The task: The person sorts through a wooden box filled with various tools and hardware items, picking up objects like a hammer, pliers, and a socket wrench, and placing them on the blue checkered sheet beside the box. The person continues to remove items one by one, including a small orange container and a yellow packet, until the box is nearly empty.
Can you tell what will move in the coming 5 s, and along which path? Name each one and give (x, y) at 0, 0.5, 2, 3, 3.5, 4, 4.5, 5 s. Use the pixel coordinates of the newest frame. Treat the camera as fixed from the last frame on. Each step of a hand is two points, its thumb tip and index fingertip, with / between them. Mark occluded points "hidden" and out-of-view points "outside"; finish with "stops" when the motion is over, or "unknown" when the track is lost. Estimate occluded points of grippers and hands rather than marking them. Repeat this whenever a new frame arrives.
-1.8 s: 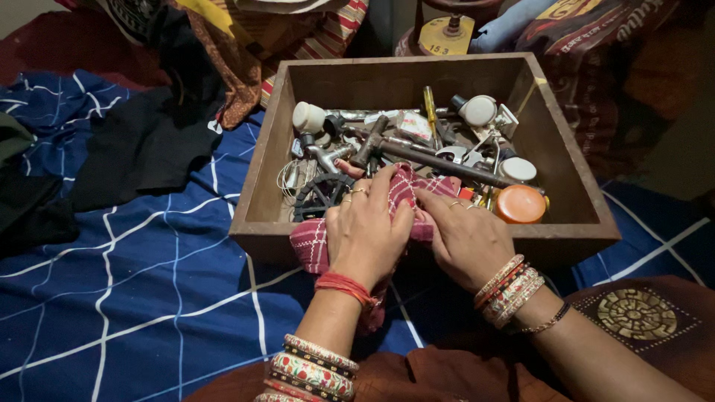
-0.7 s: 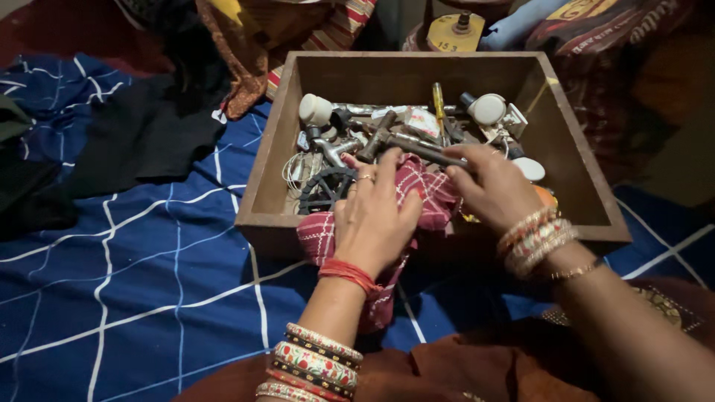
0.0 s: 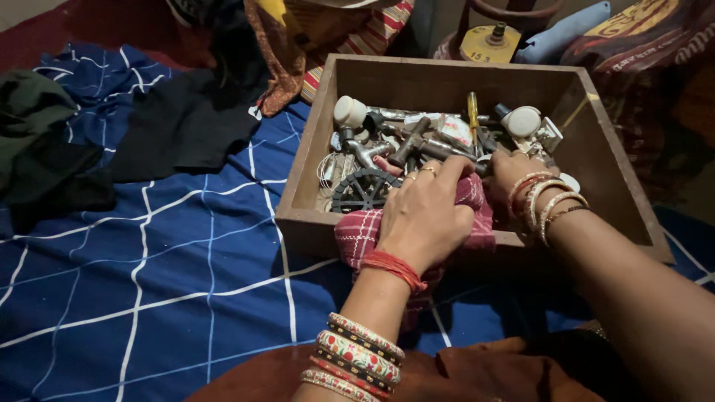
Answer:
maroon checked cloth: (416, 229) (430, 228) (379, 257) stops
long all-metal hammer: (460, 156) (475, 157) (202, 195) (189, 259) stops
black spoked plastic wheel: (363, 193) (363, 193) (340, 188) (353, 191) (352, 164) (256, 140) (202, 162) (242, 207)
left hand: (459, 205)/(462, 166) (482, 205)/(471, 188) (208, 193)/(209, 192) (221, 176)/(239, 183) (265, 167)/(276, 167) (283, 98)/(281, 96) (210, 146)/(226, 148) (245, 198)/(253, 199)
right hand: (487, 185)/(500, 165) (492, 173)/(513, 163) (353, 187)/(372, 170) (379, 211)/(376, 187) (354, 206)/(381, 160) (289, 170)/(298, 91) (358, 191)/(371, 155) (371, 205)/(361, 187)

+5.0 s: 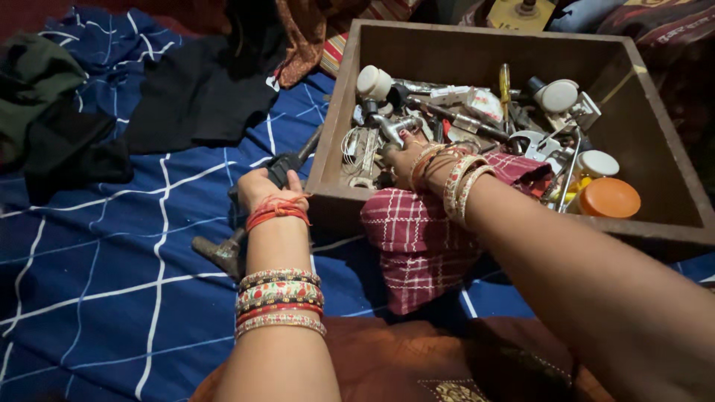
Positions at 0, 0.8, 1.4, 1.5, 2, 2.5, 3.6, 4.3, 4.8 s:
black spoked plastic wheel: (268, 182) (283, 188) stops
small dark metal fitting: hidden hidden (335, 102) (302, 102) (274, 155) hidden hidden hidden hidden
rusty metal valve piece: hidden hidden hidden hidden hidden hidden (372, 122) (278, 162) (269, 184)
left hand: (267, 174)/(275, 175) (357, 110)/(344, 99) (344, 100)/(340, 97) (312, 97)/(310, 100) (261, 147)/(275, 151) (267, 142)/(261, 142) (395, 119)/(372, 111) (262, 130)/(253, 153) (255, 173)/(257, 179)
right hand: (400, 182)/(388, 163) (389, 175)/(387, 164) (363, 137)/(367, 81) (361, 143)/(367, 93) (400, 193)/(389, 185) (392, 189)/(389, 189) (381, 143)/(376, 104) (408, 174)/(419, 153) (397, 168)/(401, 139)

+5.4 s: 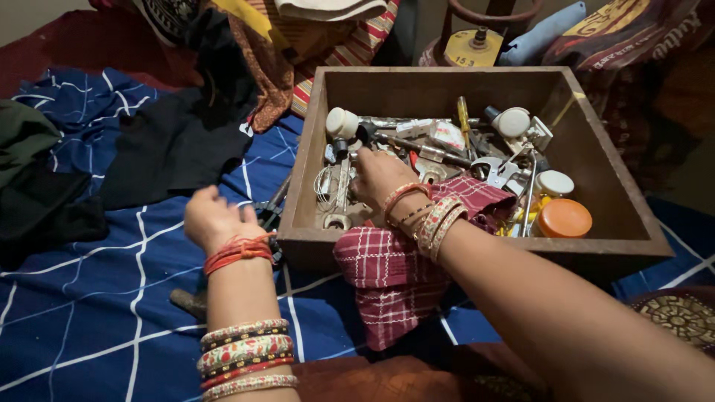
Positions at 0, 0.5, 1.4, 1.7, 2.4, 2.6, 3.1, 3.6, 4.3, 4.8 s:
small pale brass fitting: hidden (324, 167) (229, 202) (226, 220) stops
long metal door bolt with latch plate: (431, 155) (431, 155) (431, 155) (431, 155) (431, 155) (431, 155) (431, 155) (432, 144) (395, 91) (264, 122)
left hand: (209, 188)/(214, 192) (313, 156)/(323, 160) (238, 200)/(223, 204) (278, 163)/(248, 150) (369, 195)/(354, 174) (370, 196)/(355, 174) (374, 195)/(356, 175) (372, 188)/(349, 176) (348, 143)/(344, 155) (268, 138)/(295, 133)
right hand: (355, 182)/(362, 165) (317, 178)/(323, 141) (377, 214)/(378, 209) (381, 190)/(386, 169) (432, 176)/(424, 172) (428, 183)/(425, 168) (420, 181)/(402, 161) (421, 144)/(421, 149) (390, 128)/(400, 83) (305, 142)/(307, 103)

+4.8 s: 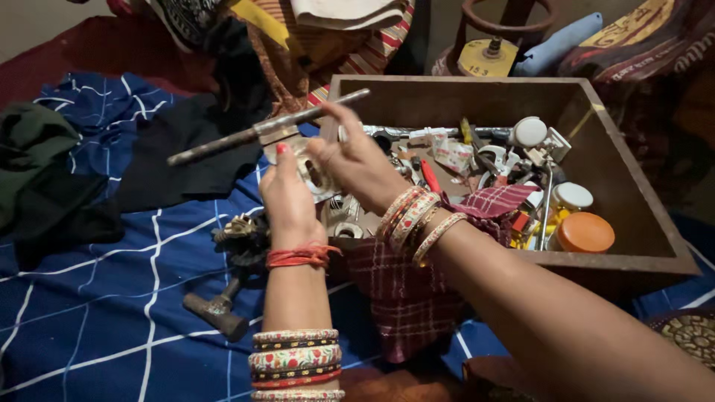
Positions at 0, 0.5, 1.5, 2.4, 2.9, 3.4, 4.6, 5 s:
long metal door bolt with latch plate: (279, 132) (220, 192) (242, 205) stops
short metal tube tool: hidden hidden hidden (328, 162) (300, 139) (251, 209) hidden hidden
coil of white wire: (344, 207) (344, 207) (344, 207) (344, 207) (344, 207) (344, 207) (356, 182) (316, 167)
left hand: (280, 146)/(307, 141) (230, 188)/(244, 181) (284, 158)/(254, 147) (328, 161)/(341, 157) (312, 150)/(317, 153) (238, 176)/(239, 178) (339, 156)/(328, 153) (296, 146)/(323, 136)
right hand: (317, 150)/(320, 111) (374, 212)/(391, 176) (390, 180)/(395, 171) (352, 177)/(346, 153) (383, 163)/(377, 133) (357, 231)/(347, 190) (364, 180)/(363, 172) (302, 171)/(302, 149)

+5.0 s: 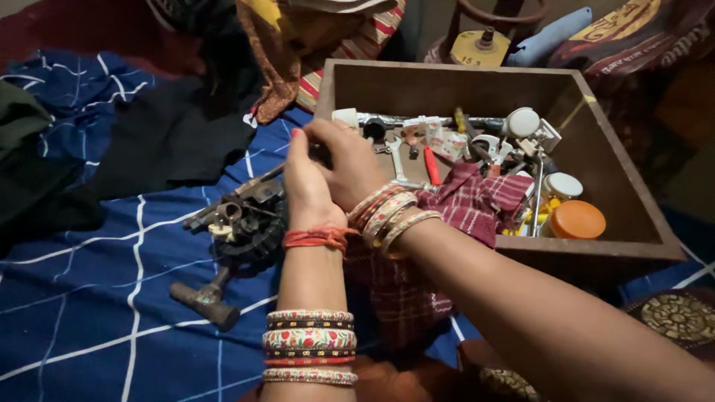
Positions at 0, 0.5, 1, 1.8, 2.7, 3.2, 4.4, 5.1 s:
coil of white wire: (318, 154) hidden hidden (246, 221) (246, 221) (246, 221) hidden hidden
chrome tap bunched with small fittings: (381, 174) (381, 174) (381, 174) hidden (407, 121) (375, 109) (205, 131) (250, 190)
left hand: (296, 132)/(324, 123) (222, 156)/(229, 156) (280, 149)/(237, 155) (386, 176)/(364, 153) (385, 158)/(363, 144) (372, 135)/(360, 140) (224, 128)/(194, 122) (265, 202)/(229, 195)
right hand: (303, 158)/(304, 135) (237, 190)/(229, 172) (278, 182)/(267, 161) (384, 218)/(385, 174) (401, 137)/(414, 125) (379, 93)/(363, 110) (364, 156)/(361, 150) (399, 221)/(387, 188)

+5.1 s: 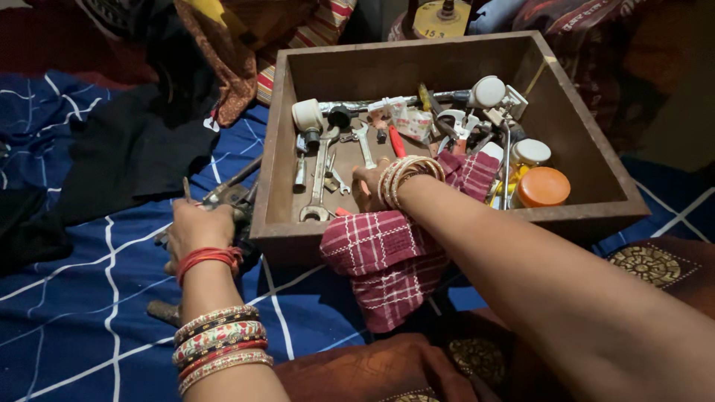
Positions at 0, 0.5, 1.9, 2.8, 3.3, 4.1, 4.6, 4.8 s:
chrome tap bunched with small fittings: (210, 201) (199, 236) (199, 236) (199, 236) (199, 236) (199, 236) hidden hidden
red-handled claw hammer bunched with a wrench: hidden hidden hidden (446, 126) (342, 110) (250, 118) (149, 170) (169, 216)
left hand: (232, 210)/(196, 208) (266, 149)/(224, 131) (181, 190)/(189, 193) (348, 158)/(330, 141) (357, 148)/(329, 140) (205, 128)/(230, 118) (118, 198)/(148, 176) (145, 225)/(165, 210)
right hand: (372, 211)/(358, 179) (354, 196)/(358, 172) (395, 165)/(405, 140) (425, 154)/(471, 127) (365, 153)/(359, 98) (369, 152)/(375, 121) (400, 176)/(401, 151) (392, 197)/(386, 161)

